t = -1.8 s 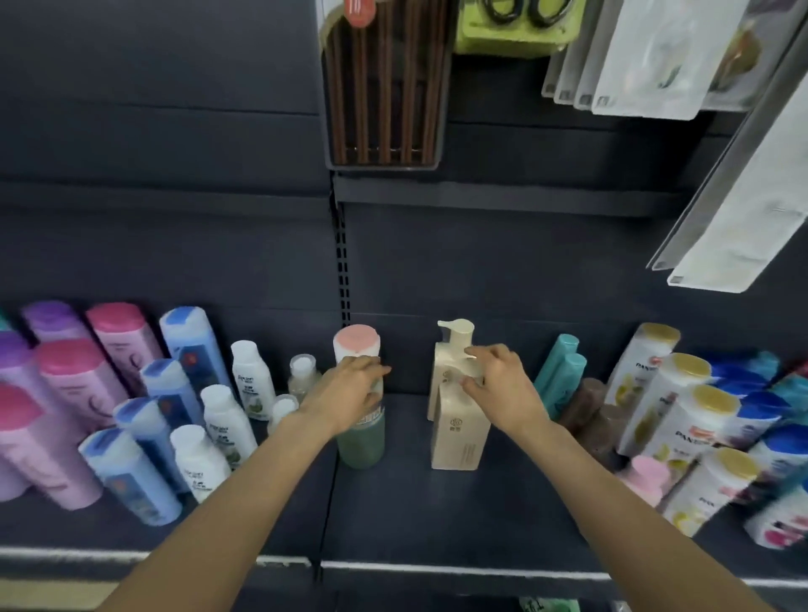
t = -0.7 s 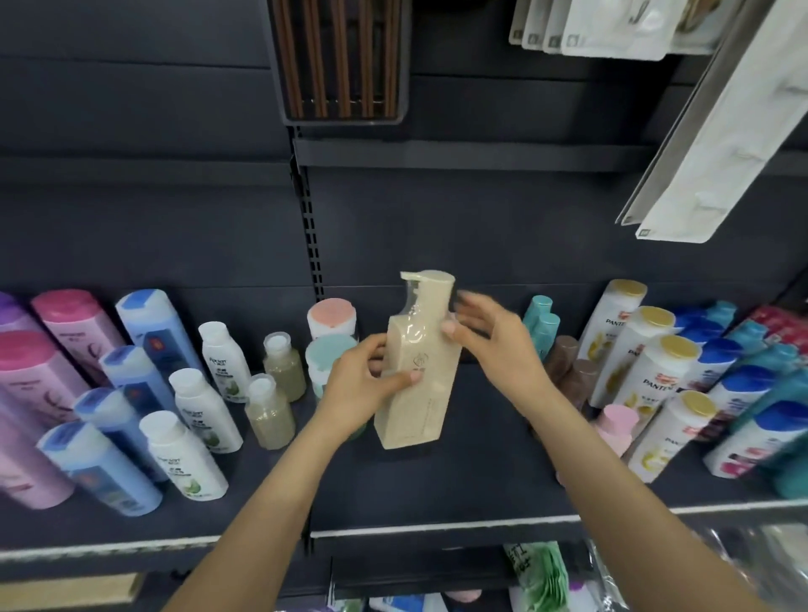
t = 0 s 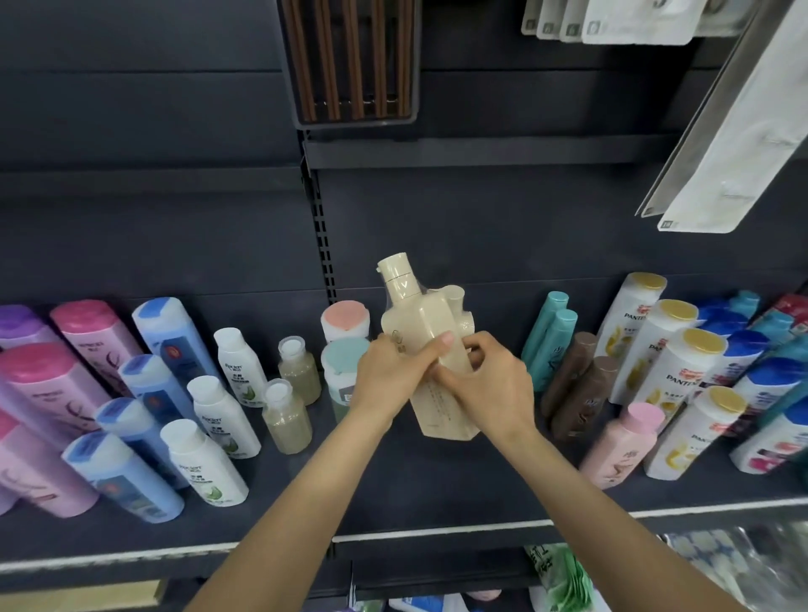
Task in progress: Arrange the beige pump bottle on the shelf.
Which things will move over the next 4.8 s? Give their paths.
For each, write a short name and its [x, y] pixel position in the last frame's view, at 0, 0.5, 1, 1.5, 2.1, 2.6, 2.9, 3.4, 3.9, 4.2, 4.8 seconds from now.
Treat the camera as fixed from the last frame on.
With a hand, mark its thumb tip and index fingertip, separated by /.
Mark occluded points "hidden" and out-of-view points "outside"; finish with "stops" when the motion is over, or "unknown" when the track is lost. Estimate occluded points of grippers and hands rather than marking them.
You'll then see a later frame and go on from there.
beige pump bottle: [429, 356] [434, 350] [435, 353] [421, 353] [438, 370] [446, 364] [445, 370] [455, 381] stops
beige pump bottle: [457, 315] [457, 315] [457, 315] [457, 315] [457, 315] [457, 315] [457, 315] [457, 315] [457, 315] [518, 240] [685, 185]
left hand: [448, 332]/[425, 339] [420, 323]/[430, 328] [415, 338]/[418, 330] [411, 340]/[395, 323] [435, 366]/[434, 328] [453, 364]/[435, 330] [433, 358]/[425, 339] [440, 365]/[432, 349] [463, 320]/[457, 293] [467, 328]/[460, 309] [467, 330]/[461, 307]
right hand: [425, 359]/[454, 348] [433, 371]/[438, 348] [455, 363]/[446, 344] [442, 352]/[433, 332] [441, 334]/[434, 302] [452, 348]/[457, 325] [460, 364]/[450, 330] [472, 372]/[460, 337] [483, 320]/[476, 293] [447, 313]/[445, 289] [510, 260]/[518, 241]

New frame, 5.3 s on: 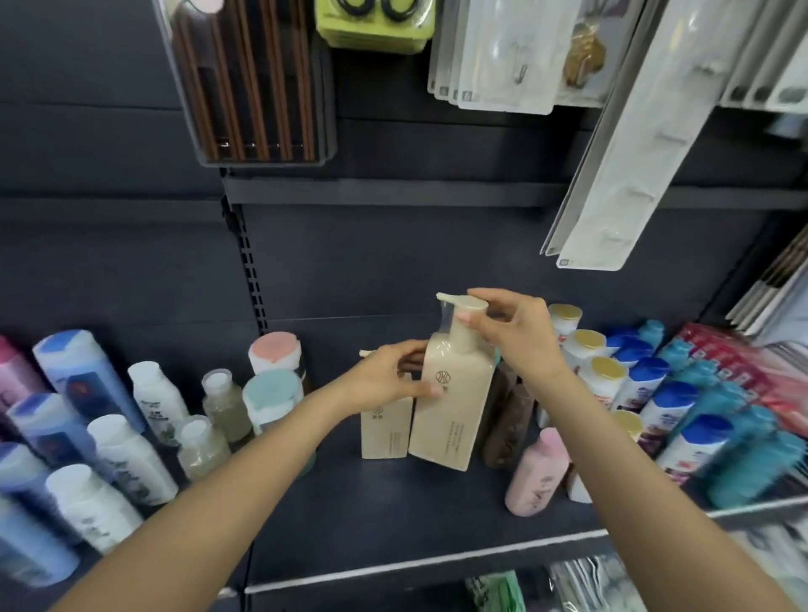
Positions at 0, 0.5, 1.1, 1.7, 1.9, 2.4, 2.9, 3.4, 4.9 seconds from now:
beige pump bottle: [452, 392] [369, 372] [305, 393] [286, 339] [282, 350] [302, 361] [315, 306] [362, 310] [378, 337]
left hand: [443, 391]/[443, 353] [382, 389]/[365, 348] [330, 418]/[323, 359] [300, 381]/[268, 301] [303, 381]/[283, 318] [327, 371]/[331, 363] [322, 330]/[303, 291] [359, 331]/[350, 301] [406, 331]/[411, 319]
right hand: [459, 314]/[466, 292] [417, 296]/[420, 304] [389, 297]/[388, 269] [388, 298]/[386, 286] [399, 286]/[377, 265] [362, 261]/[361, 242] [355, 268]/[359, 232] [378, 276]/[375, 255] [452, 347]/[446, 337]

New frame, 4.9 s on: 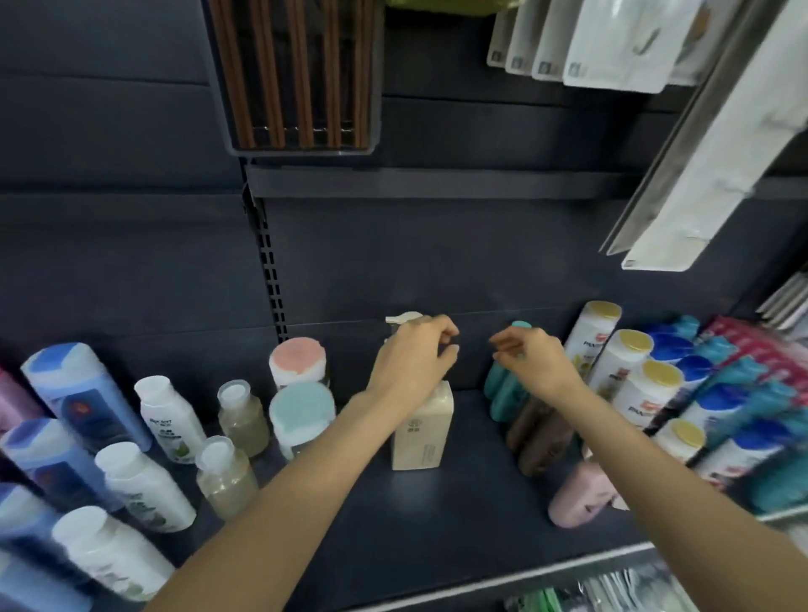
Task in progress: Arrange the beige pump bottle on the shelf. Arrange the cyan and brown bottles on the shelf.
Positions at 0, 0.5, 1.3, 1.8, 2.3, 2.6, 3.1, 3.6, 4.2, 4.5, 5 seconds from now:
cyan bottle: [501, 368] [501, 368] [510, 340] [502, 306] [494, 321] [508, 312] [475, 321] [463, 333] [472, 330] [501, 325] [530, 307]
left hand: [455, 342]/[458, 327] [510, 358]/[496, 342] [537, 350]/[525, 343] [523, 328]/[486, 300] [533, 339]/[513, 315] [526, 334]/[510, 324] [471, 354]/[438, 303] [465, 380]/[466, 321] [423, 339]/[425, 350] [462, 315]/[460, 338] [504, 325]/[495, 337]
right hand: [497, 355]/[489, 343] [536, 333]/[525, 314] [537, 327]/[529, 314] [564, 287]/[563, 271] [544, 285]/[541, 260] [572, 263]/[575, 246] [560, 322]/[547, 305] [542, 343]/[525, 326] [558, 317]/[554, 320] [575, 307]/[561, 304] [595, 289]/[597, 284]

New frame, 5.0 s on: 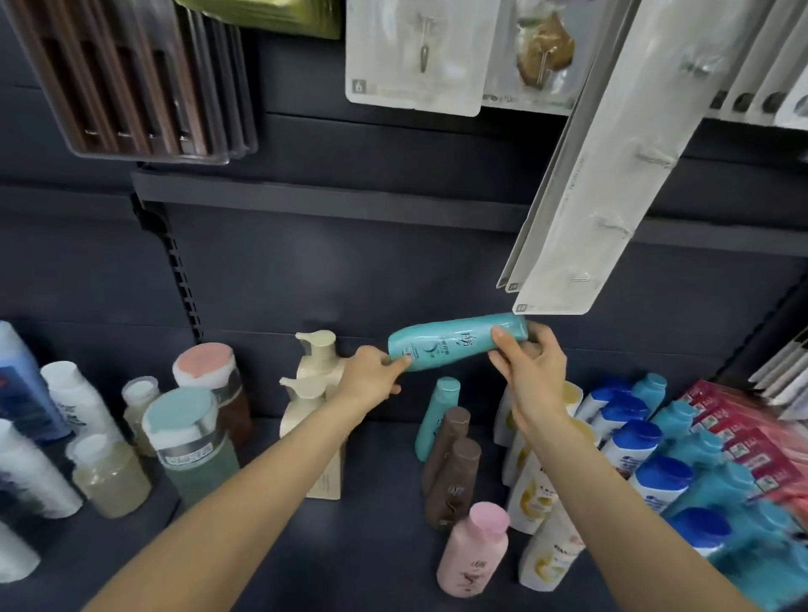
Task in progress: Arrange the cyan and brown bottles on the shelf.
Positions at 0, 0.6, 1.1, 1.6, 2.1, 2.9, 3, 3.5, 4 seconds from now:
cyan bottle: [453, 341] [453, 357] [449, 368] [444, 369] [443, 381] [431, 413] stops
cyan bottle: [436, 416] [436, 416] [435, 416] [434, 416] [424, 411] [358, 349] [356, 356] [320, 375] [318, 376]
left hand: [408, 355]/[403, 367] [446, 390]/[444, 370] [450, 390]/[448, 377] [451, 393]/[447, 379] [432, 381]/[427, 368] [259, 336]/[262, 304] [246, 347]/[254, 324] [195, 420]/[201, 369] [196, 392]/[200, 348]
right hand: [498, 327]/[507, 322] [450, 356]/[454, 337] [451, 372]/[449, 357] [452, 363]/[449, 354] [452, 366]/[449, 357] [416, 347]/[397, 367] [416, 350]/[399, 368] [376, 422]/[395, 355] [385, 389]/[393, 354]

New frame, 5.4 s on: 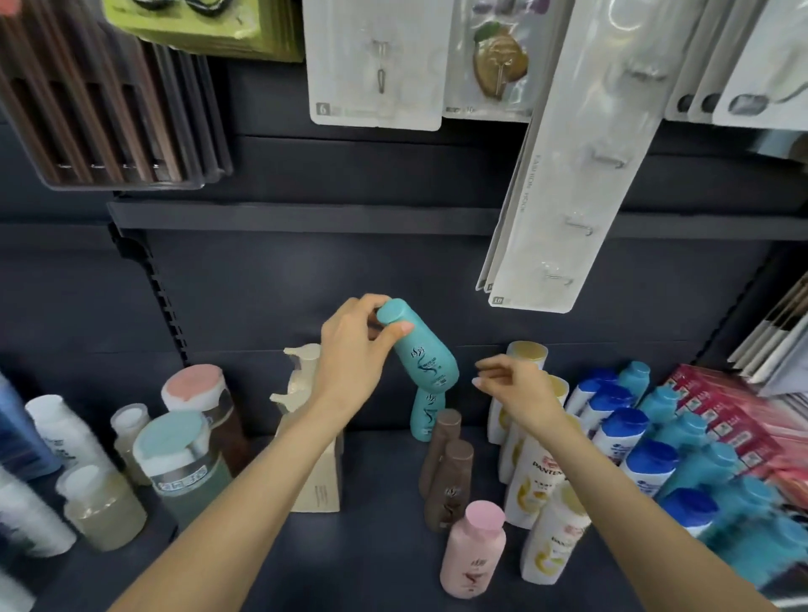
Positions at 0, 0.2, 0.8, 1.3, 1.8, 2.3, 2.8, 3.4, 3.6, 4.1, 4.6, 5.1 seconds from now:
cyan bottle: [420, 347] [444, 361] [454, 395] [444, 399] [441, 400] [427, 434] stops
brown bottle: [439, 444] [439, 444] [439, 444] [439, 444] [439, 444] [438, 432] [443, 424] [424, 373] [407, 373] [384, 390] [349, 401] [355, 400]
left hand: [404, 318]/[396, 304] [442, 335]/[432, 318] [463, 376]/[460, 360] [451, 400]/[447, 382] [445, 393]/[442, 375] [475, 414]/[467, 393] [456, 403]/[454, 385] [350, 353]/[355, 330] [321, 369]/[321, 332] [285, 423]/[290, 374] [245, 403]/[255, 377] [255, 395]/[264, 377]
right hand: [472, 381]/[474, 366] [512, 385]/[505, 363] [524, 388]/[518, 369] [523, 387]/[517, 368] [523, 386]/[517, 368] [534, 391]/[523, 369] [522, 387]/[514, 369] [488, 363]/[464, 398] [472, 360]/[458, 378] [455, 412]/[448, 359] [420, 422]/[419, 381] [431, 388]/[417, 397]

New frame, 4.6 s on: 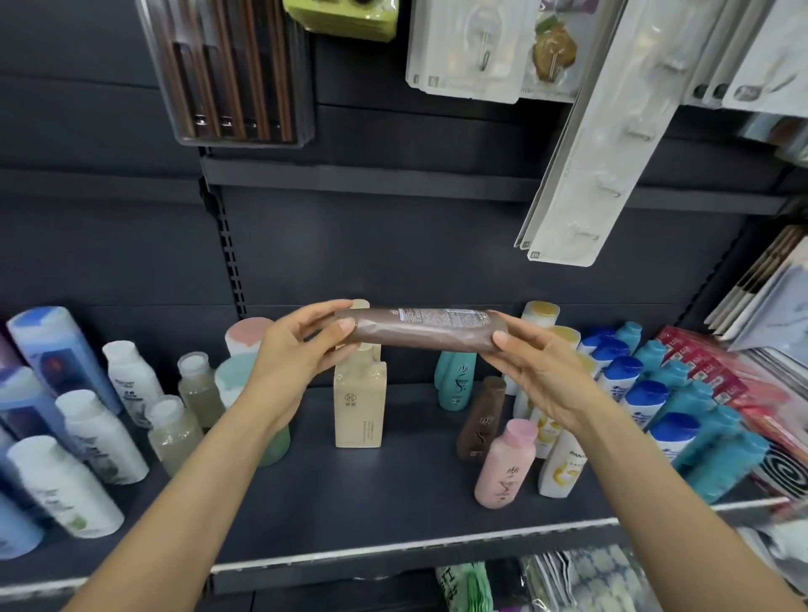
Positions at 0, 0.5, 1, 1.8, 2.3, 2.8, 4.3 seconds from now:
brown bottle: [423, 329] [426, 329] [426, 332] [452, 383] [465, 395] stops
brown bottle: [481, 419] [481, 419] [481, 419] [478, 422] [480, 421] [480, 423] [456, 339]
left hand: [350, 323]/[356, 304] [356, 318]/[359, 306] [360, 295]/[364, 304] [461, 351]/[453, 338] [483, 367]/[478, 354] [471, 371]/[479, 350] [409, 328]/[408, 334]
right hand: [492, 336]/[482, 312] [495, 315]/[475, 328] [482, 317]/[484, 358] [488, 390]/[481, 375] [487, 390]/[482, 378] [487, 390]/[482, 378] [531, 324]/[530, 302]

